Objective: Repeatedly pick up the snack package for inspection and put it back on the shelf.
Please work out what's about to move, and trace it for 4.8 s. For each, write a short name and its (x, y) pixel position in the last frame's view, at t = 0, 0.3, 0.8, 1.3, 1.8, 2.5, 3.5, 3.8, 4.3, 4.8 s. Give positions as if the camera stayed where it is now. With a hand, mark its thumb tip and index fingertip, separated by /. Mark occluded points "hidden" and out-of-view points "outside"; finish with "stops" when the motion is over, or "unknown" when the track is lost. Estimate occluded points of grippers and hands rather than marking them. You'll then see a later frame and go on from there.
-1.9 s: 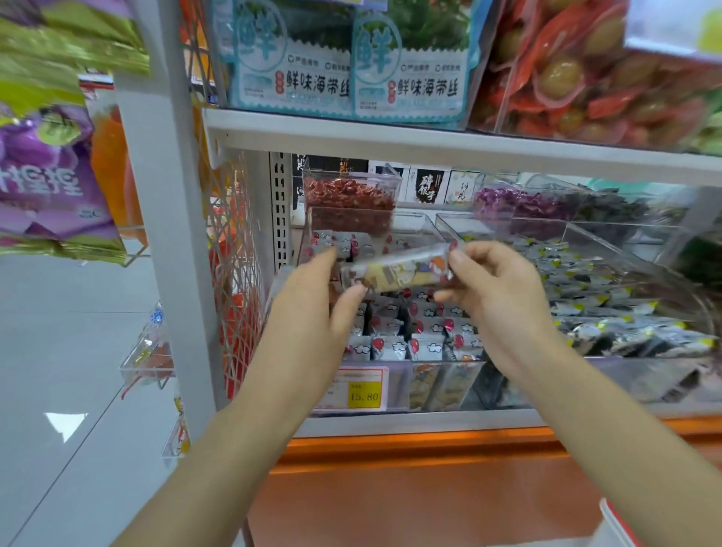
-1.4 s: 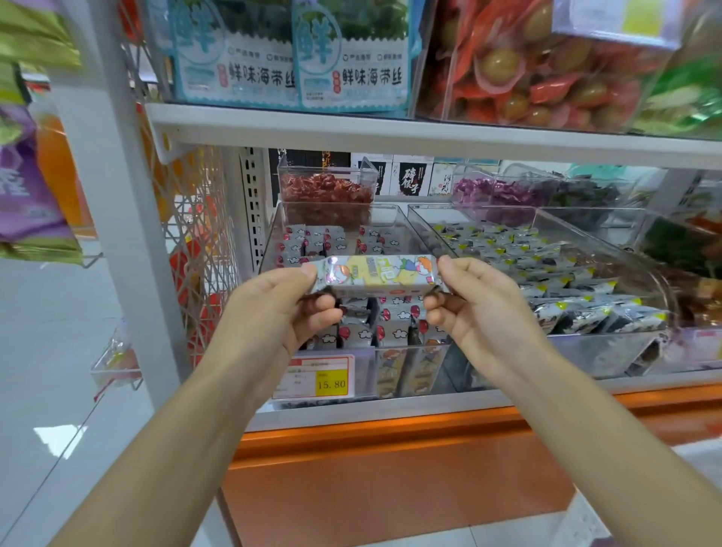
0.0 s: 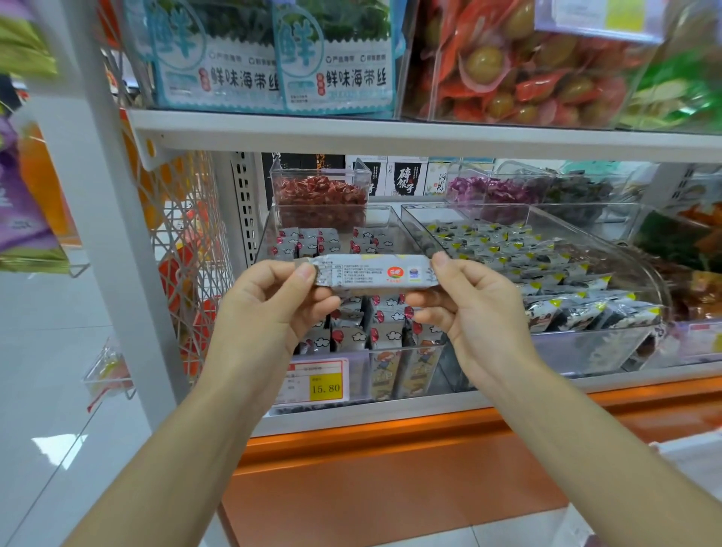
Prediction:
silver cartoon snack bar: (372, 273) (366, 273) (360, 279) (381, 296) (360, 266) (315, 229) hidden hidden hidden hidden
silver cartoon snack bar: hidden hidden hidden hidden hidden hidden (312, 221) (336, 232) (370, 270) (346, 264)
left hand: (311, 268)/(319, 274) (299, 263)/(314, 253) (323, 269)/(332, 275) (351, 297)/(360, 276) (312, 249)/(326, 272) (315, 280)/(291, 246) (311, 276)/(290, 245) (281, 255)/(279, 230) (305, 264)/(324, 261) (287, 259)/(299, 259)
right hand: (433, 257)/(415, 267) (422, 268)/(415, 235) (413, 292)/(402, 241) (412, 263)/(417, 298) (394, 269)/(402, 250) (305, 213)/(311, 203) (311, 194)/(314, 197) (375, 202)/(373, 207) (416, 242)/(411, 262) (395, 259)/(391, 242)

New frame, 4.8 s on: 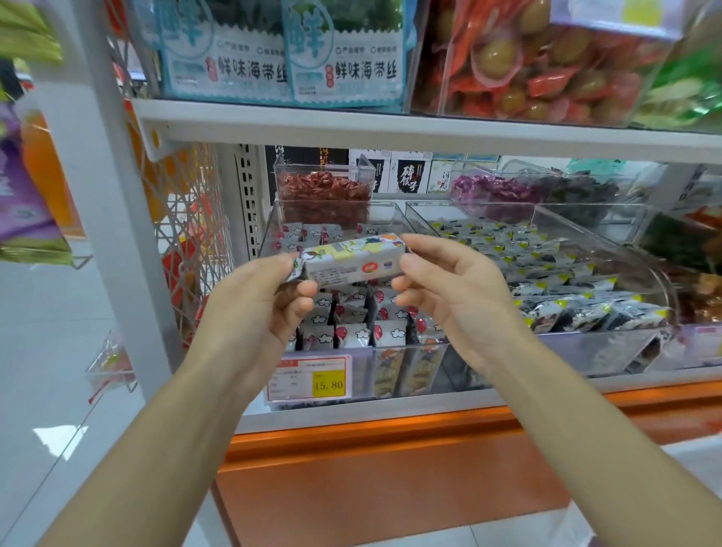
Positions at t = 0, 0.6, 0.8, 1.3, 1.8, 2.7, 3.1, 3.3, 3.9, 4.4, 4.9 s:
silver cartoon snack bar: (352, 261) (386, 260) (374, 257) (371, 265) (375, 279) (363, 258) (332, 204) (321, 219) hidden hidden hidden
silver cartoon snack bar: hidden hidden hidden hidden hidden hidden hidden hidden hidden (315, 203) (373, 256)
left hand: (292, 254)/(304, 255) (330, 261)/(327, 261) (313, 252)/(316, 262) (320, 258)/(327, 216) (346, 279)/(348, 245) (317, 249)/(324, 226) (319, 271)/(293, 235) (320, 272)/(296, 242) (325, 267)/(306, 245) (320, 261)/(301, 243) (325, 258)/(306, 222)
right hand: (402, 256)/(398, 239) (433, 240)/(430, 251) (432, 243)/(426, 251) (421, 250)/(424, 243) (405, 261)/(409, 246) (399, 259)/(401, 239) (346, 180)/(351, 185) (320, 193)/(326, 194) (313, 216)/(314, 217) (323, 173)/(326, 180) (427, 232)/(423, 239)

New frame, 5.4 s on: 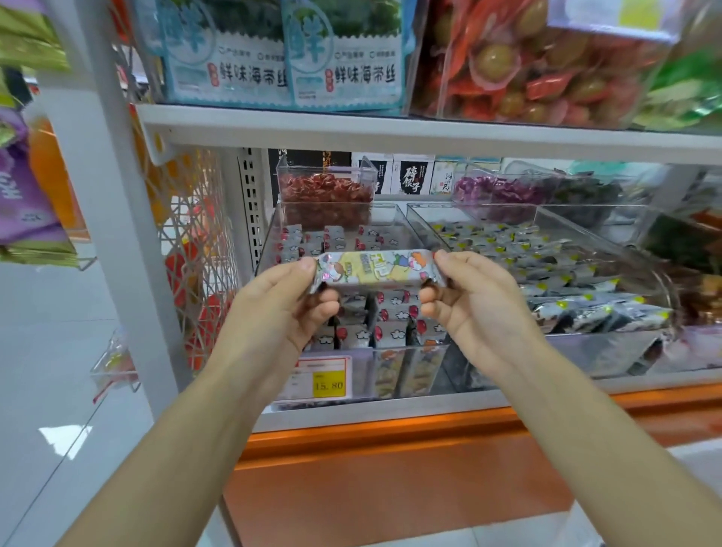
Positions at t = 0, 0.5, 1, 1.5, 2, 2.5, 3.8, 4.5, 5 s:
silver cartoon snack bar: (376, 268) (363, 267) (394, 267) (385, 265) (384, 277) (391, 287) (376, 204) (325, 202) hidden
left hand: (316, 259)/(329, 269) (306, 268)/(317, 262) (345, 268)/(342, 263) (321, 264)/(331, 270) (333, 268)/(350, 264) (372, 295)/(368, 235) (360, 235)/(335, 238) (360, 248)/(321, 231) (347, 269)/(319, 245)
right hand: (431, 254)/(431, 267) (423, 256)/(416, 235) (447, 242)/(444, 263) (445, 249)/(437, 252) (430, 279)/(418, 232) (413, 261)/(426, 237) (390, 184)/(405, 188) (325, 187)/(330, 184) (340, 215)/(318, 205)

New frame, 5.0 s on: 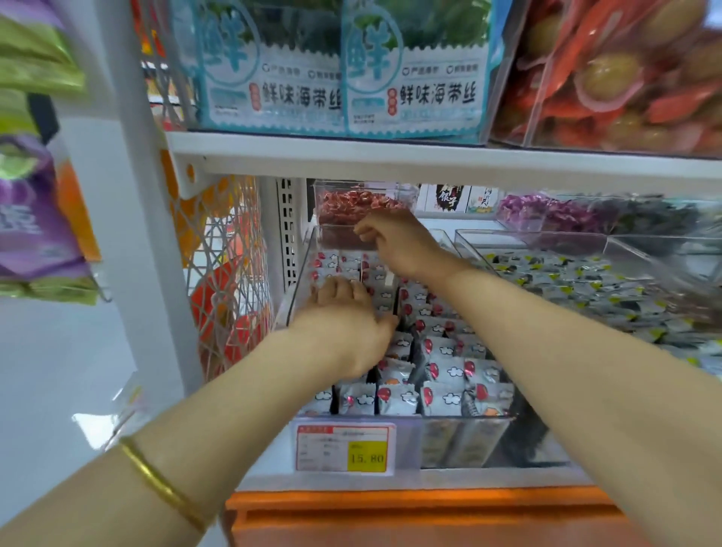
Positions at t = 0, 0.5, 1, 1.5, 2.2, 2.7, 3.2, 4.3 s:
silver cartoon snack bar: hidden (398, 395) (439, 353) (441, 356) (444, 361) (433, 377) (440, 392) (424, 373)
left hand: (389, 309)/(357, 277) (355, 354)/(351, 302) (381, 364)/(371, 307) (367, 345)/(388, 363) (353, 366)/(386, 325) (385, 379)/(394, 322) (392, 391)/(403, 340) (365, 332)/(371, 360)
right hand: (382, 243)/(358, 231) (384, 372)/(384, 371) (488, 294)/(482, 303) (512, 326)/(513, 361) (516, 334)/(489, 345) (481, 360)/(480, 349) (481, 366)/(478, 368) (457, 378)/(456, 328)

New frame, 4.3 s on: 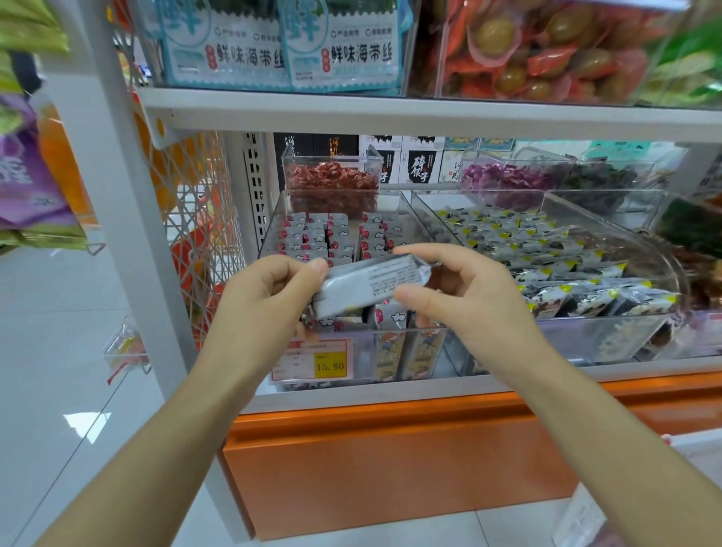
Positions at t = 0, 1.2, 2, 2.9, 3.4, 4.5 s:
silver cartoon snack bar: (368, 285) (351, 323) hidden hidden hidden hidden
silver cartoon snack bar: hidden hidden (368, 260) (383, 277) (371, 270) (377, 289)
left hand: (319, 257)/(327, 282) (364, 331)/(346, 278) (330, 296)/(333, 249) (316, 252)/(336, 277) (313, 267)/(326, 268) (340, 286)/(347, 254)
right hand: (394, 287)/(391, 249) (336, 311)/(341, 330) (392, 218)/(387, 227) (432, 250)/(428, 268) (423, 270)/(420, 263) (406, 272)/(404, 271)

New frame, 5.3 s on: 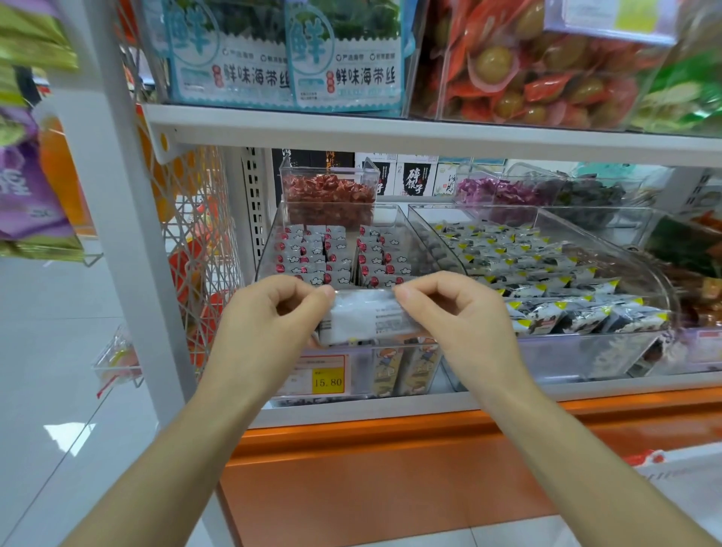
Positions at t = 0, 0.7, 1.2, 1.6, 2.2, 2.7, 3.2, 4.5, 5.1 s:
silver cartoon snack bar: (367, 316) (404, 265) (355, 306) hidden hidden hidden hidden hidden hidden
silver cartoon snack bar: hidden hidden hidden hidden (362, 275) (376, 281) (376, 290) (371, 291) (373, 314)
left hand: (328, 282)/(327, 315) (344, 310)/(341, 301) (339, 331)/(342, 328) (335, 326)/(329, 318) (314, 307)/(317, 290) (328, 287)/(340, 268) (322, 285)/(331, 279) (330, 284)/(340, 265) (334, 295)/(344, 303)
right hand: (396, 292)/(390, 292) (426, 257)/(430, 225) (341, 298)/(340, 274) (373, 268)/(349, 264) (364, 241)/(365, 247) (428, 250)/(422, 248) (423, 257)/(419, 278) (396, 282)/(396, 270) (391, 283)/(398, 301)

